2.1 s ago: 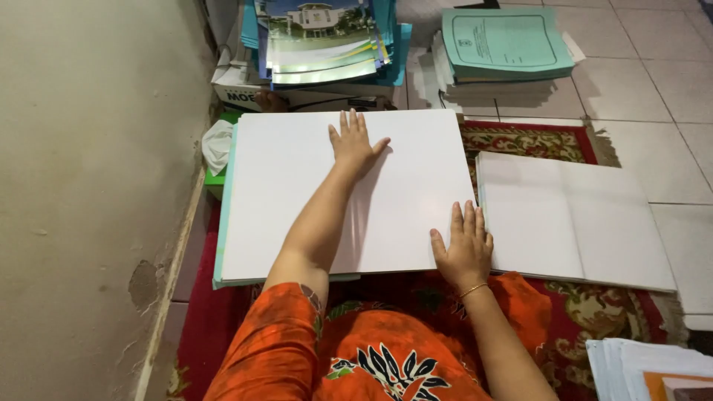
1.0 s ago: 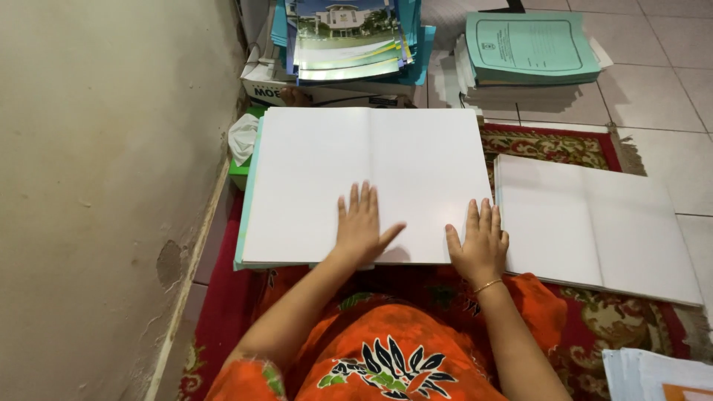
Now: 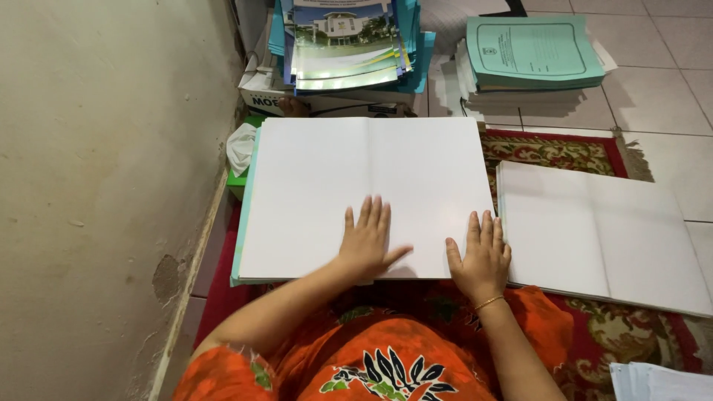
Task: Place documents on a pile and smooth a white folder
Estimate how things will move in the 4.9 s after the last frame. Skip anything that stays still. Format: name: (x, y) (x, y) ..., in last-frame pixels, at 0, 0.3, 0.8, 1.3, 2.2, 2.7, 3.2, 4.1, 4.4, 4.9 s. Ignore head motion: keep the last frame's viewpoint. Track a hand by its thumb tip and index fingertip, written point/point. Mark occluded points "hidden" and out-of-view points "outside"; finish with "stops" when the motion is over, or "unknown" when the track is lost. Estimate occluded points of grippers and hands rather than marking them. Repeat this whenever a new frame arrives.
left hand: (415, 249)/(387, 208) (407, 144)/(377, 124) (413, 274)/(383, 230) (415, 147)/(381, 125) (330, 227)/(282, 215) (389, 218)/(383, 191) (391, 218)/(381, 188) (388, 217)/(384, 190) (388, 217)/(384, 190) (324, 201)/(290, 188)
right hand: (449, 241)/(473, 216) (448, 240)/(472, 215) (450, 240)/(473, 216) (452, 241)/(475, 216) (450, 220)/(474, 198) (457, 208)/(479, 189) (458, 206)/(480, 188) (425, 198)/(434, 175) (434, 205)/(454, 183) (472, 206)/(492, 187)

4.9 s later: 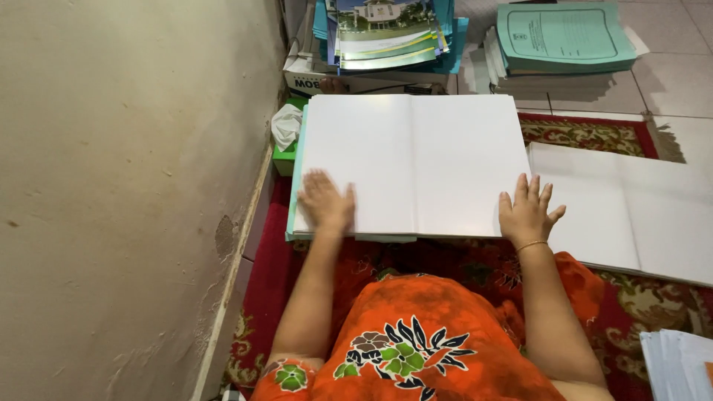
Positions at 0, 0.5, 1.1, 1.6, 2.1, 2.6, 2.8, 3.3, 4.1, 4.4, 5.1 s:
white folder with printed building cover: (414, 164) (414, 164) (416, 167) (407, 173) (404, 174) (410, 175) (453, 176) (477, 162) (438, 181) (436, 186) (431, 182)
left hand: (353, 187)/(320, 174) (366, 205)/(341, 184) (345, 212)/(312, 194) (299, 242)/(272, 240) (297, 247)/(282, 244) (308, 212)/(311, 209) (392, 201)/(387, 182) (455, 183)/(423, 152) (439, 207)/(403, 168) (439, 212)/(402, 173) (440, 203)/(405, 170)
right hand: (502, 195)/(521, 177) (462, 206)/(470, 182) (492, 201)/(506, 183) (484, 214)/(500, 196) (479, 215)/(496, 196) (478, 215)/(494, 196) (477, 216)/(496, 195) (574, 220)/(560, 205) (448, 225)/(466, 200) (441, 157)/(460, 137) (459, 236)/(476, 208)

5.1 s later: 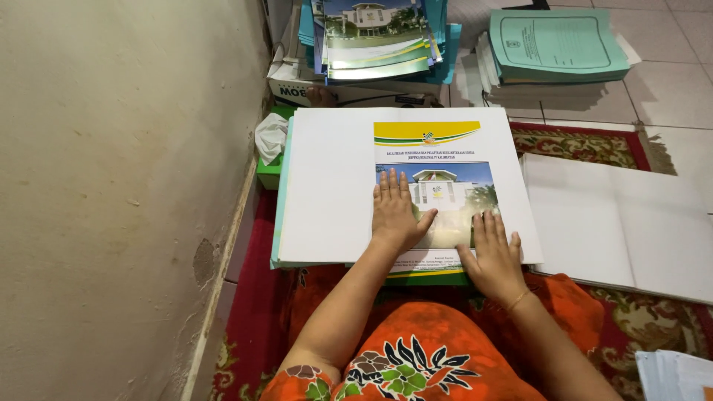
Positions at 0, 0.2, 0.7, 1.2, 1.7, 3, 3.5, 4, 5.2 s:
left hand: (438, 211)/(402, 177) (439, 212)/(403, 177) (438, 211)/(402, 175) (440, 211)/(404, 176) (440, 211)/(403, 175) (441, 210)/(404, 173) (439, 209)/(402, 172) (440, 211)/(403, 174) (426, 186)/(384, 159)
right hand: (458, 244)/(474, 215) (449, 186)/(467, 162) (451, 200)/(470, 175) (447, 178)/(469, 156) (453, 219)/(474, 193) (453, 214)/(470, 185) (445, 160)/(461, 139) (452, 230)/(470, 199) (449, 226)/(468, 195)

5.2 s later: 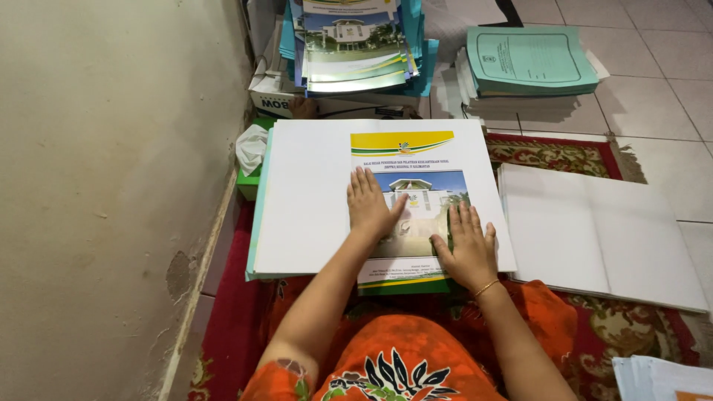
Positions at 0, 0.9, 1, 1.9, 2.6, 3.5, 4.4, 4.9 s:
left hand: (409, 198)/(368, 172) (418, 266)/(381, 224) (414, 230)/(376, 196) (416, 280)/(379, 233) (409, 204)/(376, 172) (400, 161)/(362, 140) (394, 148)/(358, 129) (407, 282)/(377, 234)

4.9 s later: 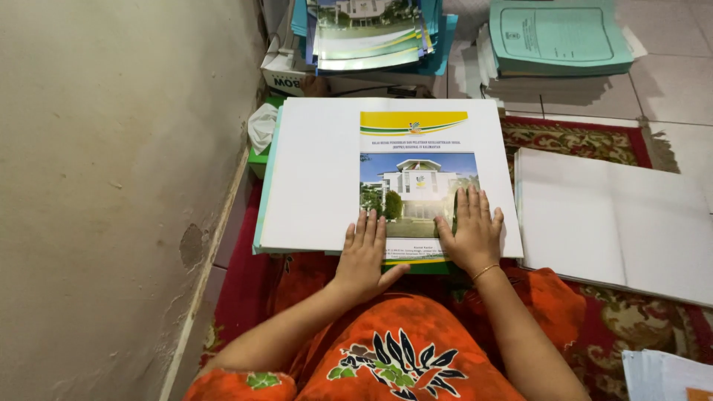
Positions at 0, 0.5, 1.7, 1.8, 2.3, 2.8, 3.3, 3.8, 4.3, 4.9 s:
white folder with printed building cover: (419, 189) (419, 190) (422, 168) (422, 167) (423, 163) (416, 175) (413, 173) (396, 131) (381, 68) (370, 24)
left hand: (411, 270)/(383, 220) (408, 131)/(373, 111) (426, 201)/(413, 174) (425, 200)/(394, 169) (425, 197)/(408, 165) (381, 201)/(385, 185) (368, 240)/(365, 227) (348, 224)/(347, 211) (334, 121)/(339, 121) (397, 235)/(384, 205)
right hand: (437, 217)/(459, 189) (437, 218)/(459, 190) (427, 197)/(437, 173) (430, 197)/(464, 173) (429, 192)/(446, 166) (482, 203)/(481, 190) (479, 240)/(484, 228) (468, 211)/(473, 194) (445, 109)/(448, 105) (407, 231)/(405, 206)

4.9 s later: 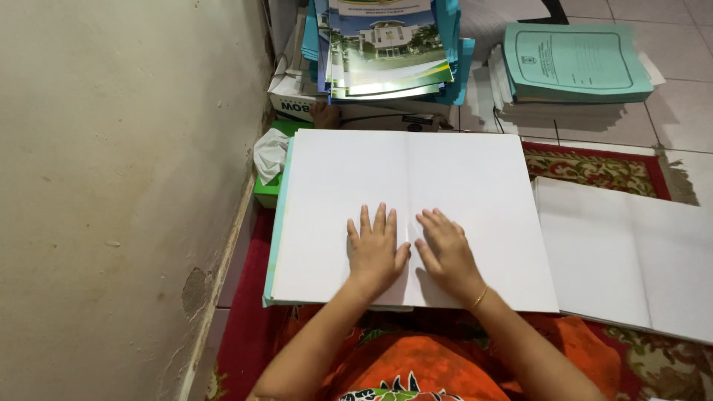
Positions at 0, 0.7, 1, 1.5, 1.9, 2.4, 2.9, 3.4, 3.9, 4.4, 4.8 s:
left hand: (408, 245)/(393, 214) (407, 233)/(400, 205) (403, 226)/(396, 203) (413, 226)/(399, 203) (413, 223)/(400, 200) (418, 223)/(400, 200) (417, 221)/(400, 199) (422, 220)/(401, 199) (420, 222)/(401, 201) (426, 223)/(401, 199) (420, 219)/(399, 198)
right hand: (418, 241)/(415, 215) (406, 149)/(411, 129) (410, 247)/(409, 217) (401, 171)/(406, 148) (406, 201)/(412, 173) (411, 218)/(406, 188) (403, 187)/(410, 160) (411, 217)/(412, 188) (403, 180)/(409, 155) (411, 188)/(415, 162) (400, 171)/(410, 149)

